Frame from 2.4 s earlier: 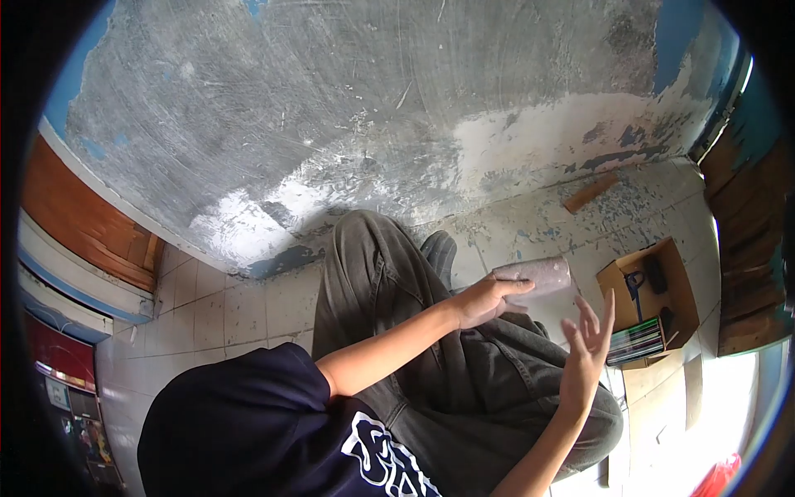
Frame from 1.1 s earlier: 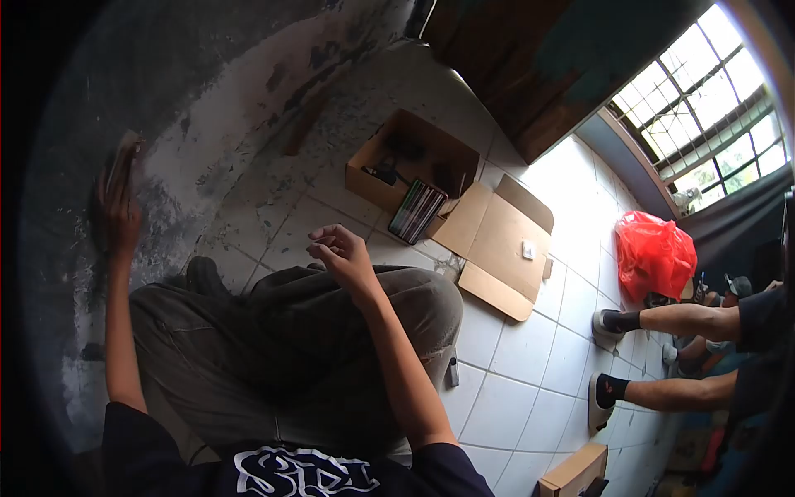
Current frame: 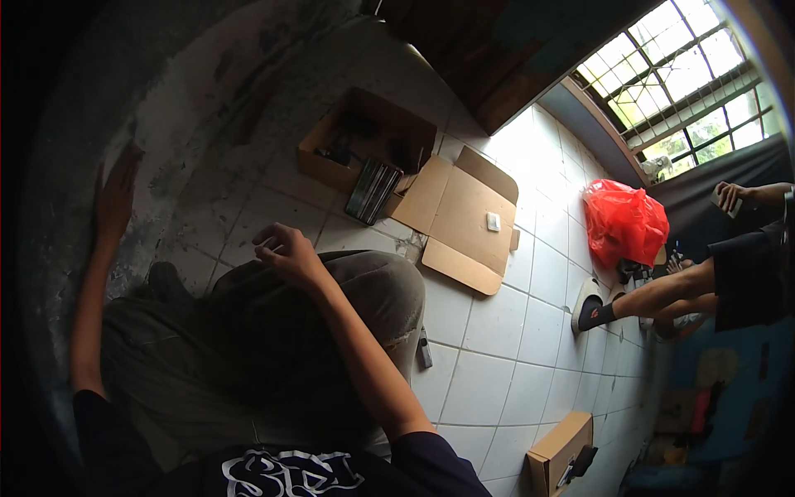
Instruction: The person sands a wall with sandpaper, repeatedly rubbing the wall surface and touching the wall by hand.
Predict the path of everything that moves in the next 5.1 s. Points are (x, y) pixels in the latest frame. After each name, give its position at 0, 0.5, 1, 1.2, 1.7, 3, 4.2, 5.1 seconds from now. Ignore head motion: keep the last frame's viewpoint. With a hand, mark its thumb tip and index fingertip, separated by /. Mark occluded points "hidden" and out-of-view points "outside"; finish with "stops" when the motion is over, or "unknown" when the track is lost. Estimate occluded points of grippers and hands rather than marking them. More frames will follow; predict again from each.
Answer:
folded gray sandpaper: (128, 159) (80, 139) (89, 141) (91, 144) (134, 87) (157, 168) (90, 176) (92, 183)
left hand: (130, 183)/(138, 152) (99, 169)/(87, 127) (115, 163)/(102, 125) (116, 171)/(103, 128) (152, 125)/(143, 75) (158, 175)/(155, 138) (93, 192)/(94, 151) (93, 199)/(95, 158)
right hand: (259, 247)/(261, 237) (259, 251)/(261, 240) (264, 254)/(264, 245) (259, 257)/(260, 246) (260, 262)/(260, 253) stops

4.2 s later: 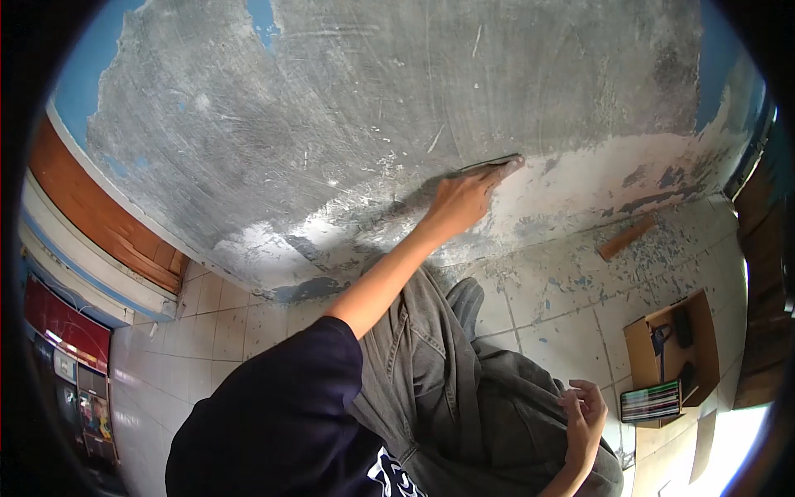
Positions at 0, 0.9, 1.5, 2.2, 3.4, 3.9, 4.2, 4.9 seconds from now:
folded gray sandpaper: (497, 168) (493, 174) (503, 183) (504, 167) hidden hidden hidden hidden
left hand: (487, 183)/(519, 155) (481, 186)/(514, 161) (492, 199)/(518, 171) (475, 184)/(516, 165) (518, 185)/(538, 156) (519, 180)/(536, 155) (530, 181)/(544, 158) (541, 180)/(564, 157)
right hand: (570, 390)/(573, 383) (567, 394)/(569, 386) (571, 396)/(574, 385) (563, 390)/(567, 381) (553, 392)/(558, 382) stops

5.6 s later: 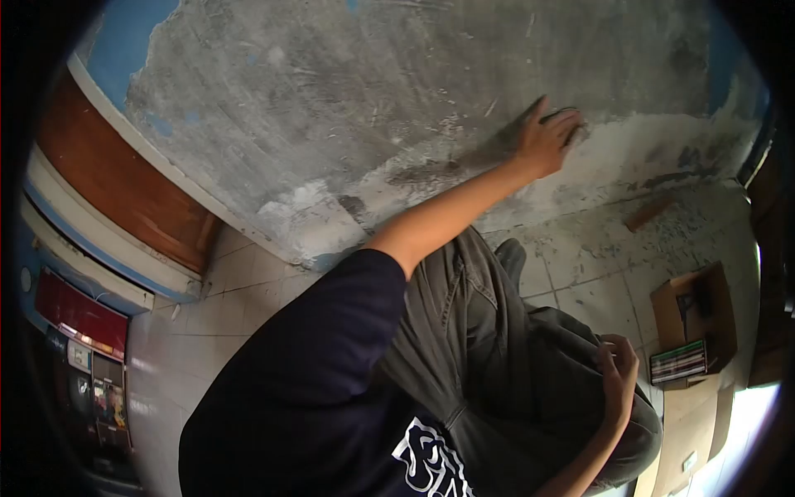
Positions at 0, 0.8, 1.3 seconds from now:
folded gray sandpaper: (568, 129) (557, 139) (607, 239)
left hand: (567, 142)/(577, 120) (562, 153)/(573, 131) (613, 227)/(620, 230)

